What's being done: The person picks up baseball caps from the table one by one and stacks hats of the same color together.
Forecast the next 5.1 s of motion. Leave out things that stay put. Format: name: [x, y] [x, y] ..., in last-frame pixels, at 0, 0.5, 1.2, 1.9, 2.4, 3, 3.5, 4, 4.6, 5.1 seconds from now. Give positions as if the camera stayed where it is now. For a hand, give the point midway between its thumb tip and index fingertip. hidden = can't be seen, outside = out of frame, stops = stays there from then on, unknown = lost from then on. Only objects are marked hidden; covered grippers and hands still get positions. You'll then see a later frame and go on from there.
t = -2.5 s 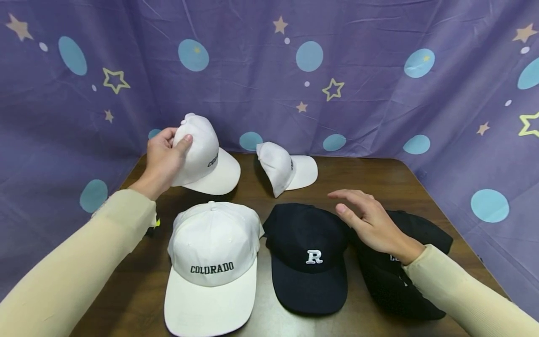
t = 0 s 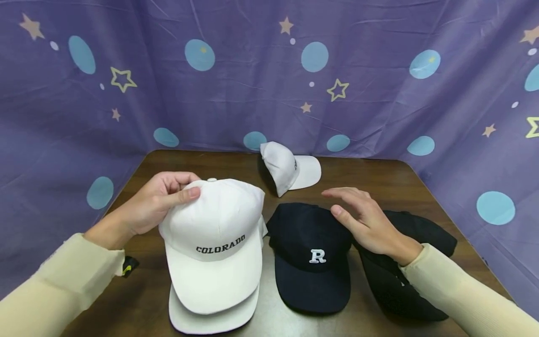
white Colorado baseball cap: [213, 242] [216, 256] [216, 265] [216, 259] [217, 255] [217, 253] [228, 258] stops
left hand: [197, 196] [194, 215] [198, 218] [197, 214] [193, 211] [197, 209] [206, 194] [239, 174] [269, 152] [277, 144]

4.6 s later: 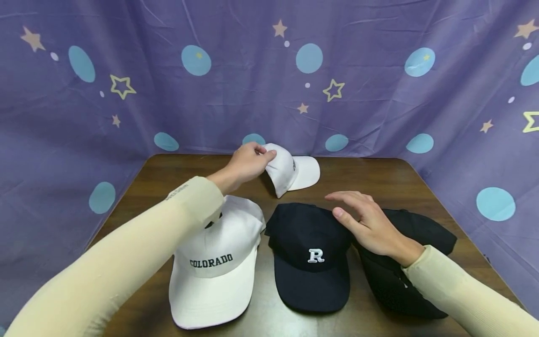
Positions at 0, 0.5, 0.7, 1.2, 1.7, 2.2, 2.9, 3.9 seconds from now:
white Colorado baseball cap: [288, 170] [288, 170] [288, 170] [288, 170] [282, 167] [281, 160] [266, 150] [238, 177]
left hand: [265, 154] [273, 145] [271, 144] [270, 155] [262, 150] [273, 131] [256, 112] [227, 130]

